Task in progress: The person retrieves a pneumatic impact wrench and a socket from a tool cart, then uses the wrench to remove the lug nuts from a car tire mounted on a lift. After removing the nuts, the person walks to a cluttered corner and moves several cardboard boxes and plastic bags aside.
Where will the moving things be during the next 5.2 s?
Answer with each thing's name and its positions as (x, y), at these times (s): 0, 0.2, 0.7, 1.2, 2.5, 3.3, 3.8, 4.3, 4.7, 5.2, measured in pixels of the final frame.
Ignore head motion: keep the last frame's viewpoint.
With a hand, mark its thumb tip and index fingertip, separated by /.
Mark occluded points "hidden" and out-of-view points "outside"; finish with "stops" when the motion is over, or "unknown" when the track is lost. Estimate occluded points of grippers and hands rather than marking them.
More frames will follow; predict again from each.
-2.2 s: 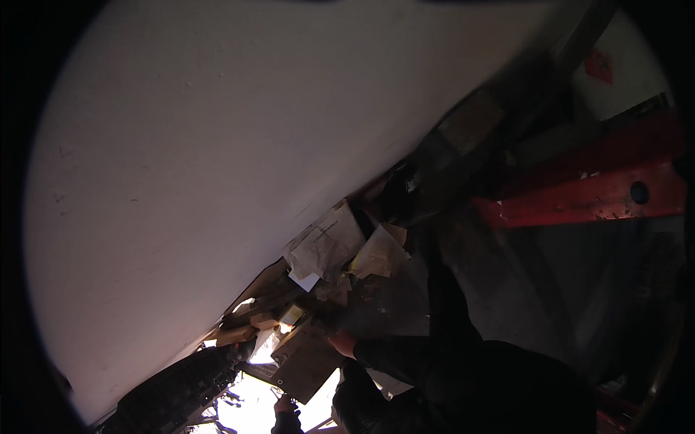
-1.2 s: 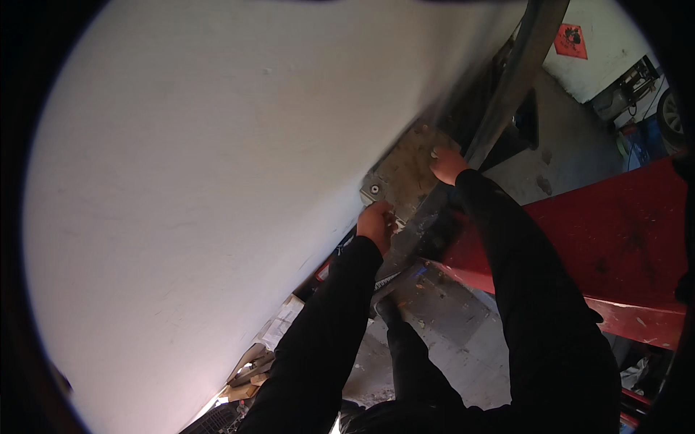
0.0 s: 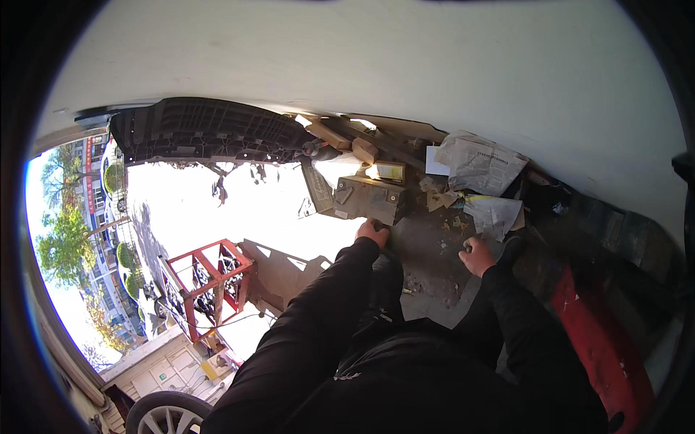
dusty car battery: (367, 200) (367, 200) (372, 202) (368, 197) (674, 298) (679, 273) (677, 267) (672, 263) (667, 258) (668, 256)
left hand: (385, 230)/(378, 225) (349, 220)/(344, 216) (358, 205)/(352, 199) (345, 204)/(342, 207) (663, 310)/(660, 307) unknown
right hand: (462, 252)/(468, 247) (416, 238)/(421, 236) (411, 218)/(415, 216) (398, 209)/(396, 216) unknown

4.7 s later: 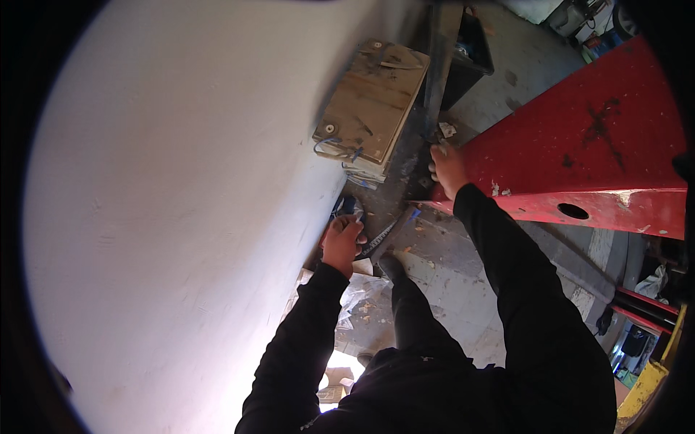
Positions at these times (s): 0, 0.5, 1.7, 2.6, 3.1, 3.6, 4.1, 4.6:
dusty car battery with dark stains: (321, 404) (321, 404) (321, 404) (322, 403) (326, 402) (326, 403) (335, 396) (340, 395)
left hand: (358, 226)/(357, 221) (348, 283)/(346, 279) (332, 397)/(334, 395) (335, 402)/(335, 397) (344, 401)/(346, 399) (350, 413)/(349, 412) (349, 408)/(351, 406) (358, 418)/(357, 419)
right hand: (432, 146)/(431, 150) (370, 128)/(375, 102) (341, 390)/(333, 381) (314, 402)/(309, 400) (310, 404)/(308, 403) (317, 406)/(314, 398) (330, 387)/(336, 387) (342, 381)/(348, 378)

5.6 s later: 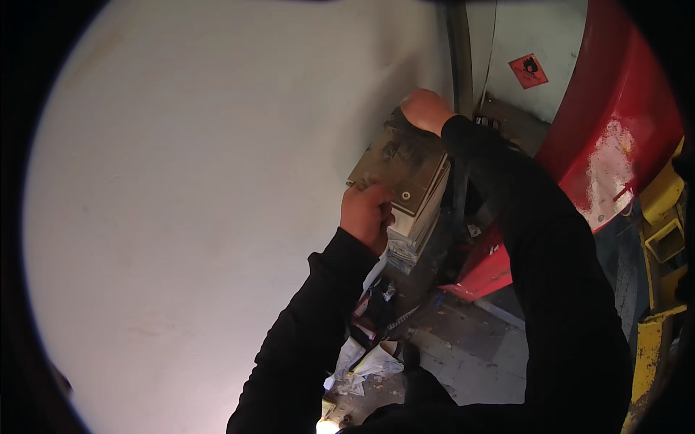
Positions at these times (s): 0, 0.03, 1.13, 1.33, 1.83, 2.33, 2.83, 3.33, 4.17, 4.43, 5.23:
crumpled printed paper sheet: (331, 353) (331, 353) (331, 353) (331, 353) (331, 353) (331, 353) (330, 352) (331, 401) (339, 416) (346, 418) (344, 397)
left hand: (388, 193)/(382, 191) (385, 184)/(379, 185) (337, 391)/(326, 391) (329, 398)/(320, 397) (328, 432)/(321, 432) outside (333, 391)/(330, 391) (332, 398)/(332, 397) (326, 413)/(327, 414) (334, 416)/(332, 417) (341, 396)/(325, 384)
right hand: (407, 106)/(417, 114) (411, 114)/(419, 116) (404, 153)/(405, 143) (407, 152)/(406, 143) (414, 151)/(415, 143) (422, 369)/(427, 348) (343, 345)/(347, 327) (368, 366)/(375, 357) (346, 371)/(352, 367) (345, 360)/(348, 359) (347, 364)/(347, 357)

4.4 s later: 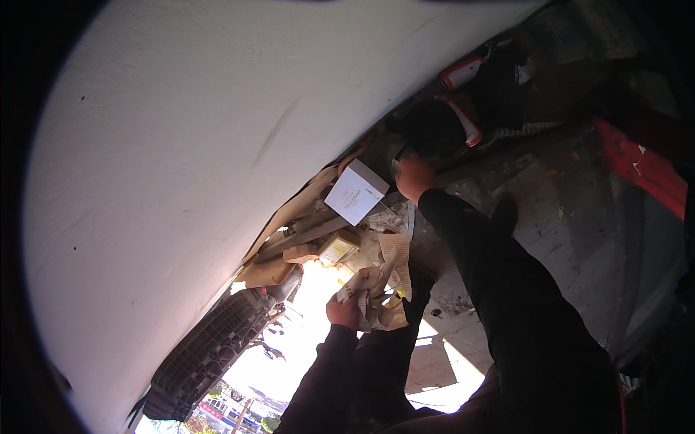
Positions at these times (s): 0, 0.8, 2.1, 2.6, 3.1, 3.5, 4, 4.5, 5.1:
crumpled printed paper sheet: (375, 288) (382, 254) (348, 272) (372, 262) (373, 295) (468, 207) (586, 199) (526, 326) (442, 342)
small white cardboard box: (356, 192) (356, 192) (329, 237) (341, 247) (332, 280) (455, 140) (594, 73) stops
bunch of rusty metal brackets: (400, 158) (399, 157) (424, 182) (486, 249) (603, 322) hidden hidden (625, 339) (655, 100)
bent orange hose: (344, 165) (344, 165) (363, 161) (419, 213) (534, 269) (679, 266) hidden hidden hidden
black rag: (432, 128) (432, 128) (443, 149) (517, 208) (652, 251) hidden hidden (688, 251) (595, 83)
left hand: (356, 291)/(351, 288) (379, 256)/(351, 223) (327, 279)/(320, 269) (355, 289)/(340, 282) (361, 322)/(338, 313) (437, 211)/(431, 189) (561, 256)/(583, 171) (562, 291)/(565, 266) (428, 307)/(435, 286)
right hand: (400, 173)/(405, 170) (401, 180)/(402, 165) (443, 206)/(445, 202) (511, 320)/(514, 311) (580, 403)/(589, 396) unknown

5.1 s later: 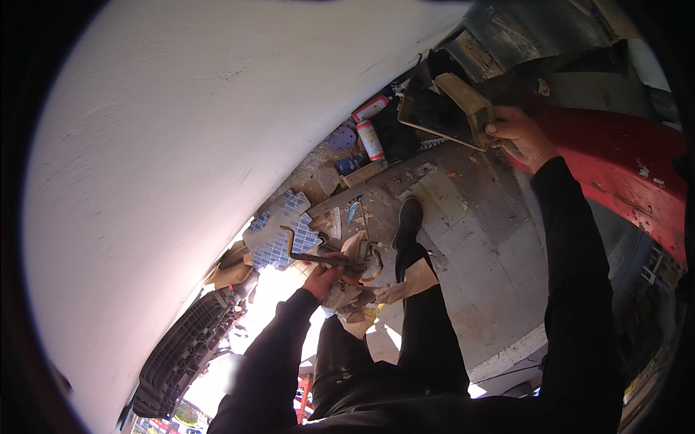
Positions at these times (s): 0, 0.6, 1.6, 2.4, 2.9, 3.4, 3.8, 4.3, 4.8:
crumpled printed paper sheet: (358, 298) (349, 318) (342, 239) (339, 305) (338, 312) (346, 295) (343, 289) (354, 299) (338, 280)
bunch of rusty metal brackets: (456, 114) (399, 172) (389, 265) (347, 249) (344, 262) (322, 230) (370, 229) (346, 231) (312, 234)
black rag: (434, 112) (406, 122) (388, 204) (380, 184) (381, 184) (391, 192) (425, 181) (425, 181) (419, 182)
left hand: (341, 269)/(344, 256) (329, 287)/(333, 276) (360, 278)/(364, 260) (348, 287)/(352, 260) (340, 306)/(349, 272) (334, 252)/(336, 245) (359, 258)/(351, 241) (361, 267)/(360, 245) (320, 251)/(317, 238)
right hand: (491, 125)/(481, 119) (432, 192)/(429, 191) (416, 270)/(407, 267) (428, 237)/(429, 236) (415, 234)/(419, 229) (430, 236)/(432, 240) (380, 219)/(378, 217) (360, 209)/(368, 205) (415, 198)/(413, 191)

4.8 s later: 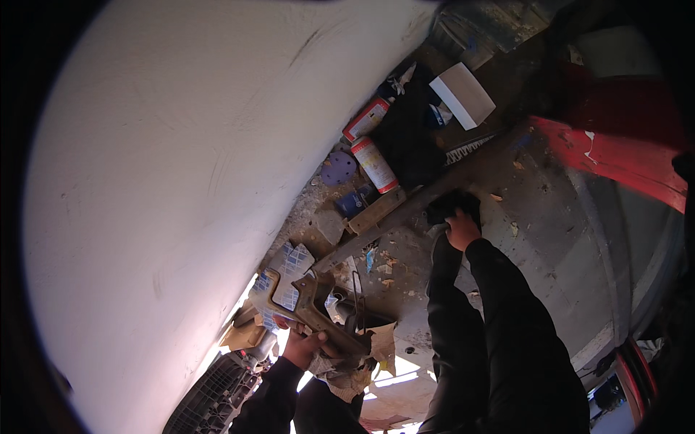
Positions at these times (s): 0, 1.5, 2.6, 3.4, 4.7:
crumpled printed paper sheet: (350, 369) (353, 325) (353, 327) (352, 327) (318, 410)
bunch of rusty metal brackets: (309, 312) (300, 284) (302, 291) (295, 288) (256, 360)
black rag: (452, 208) (532, 72) (527, 81) stops
rusty bent metal bracket: (376, 210) (376, 210) (376, 210) (376, 210) (362, 246)
left hand: (322, 336)/(319, 315) (315, 303)/(305, 288) (319, 305)/(308, 290) (316, 306)/(303, 291) (284, 386)/(274, 367)
right hand: (450, 230)/(446, 220) (503, 95)/(506, 70) (402, 133)/(390, 124) (402, 165)/(383, 148) (422, 253)/(399, 200)

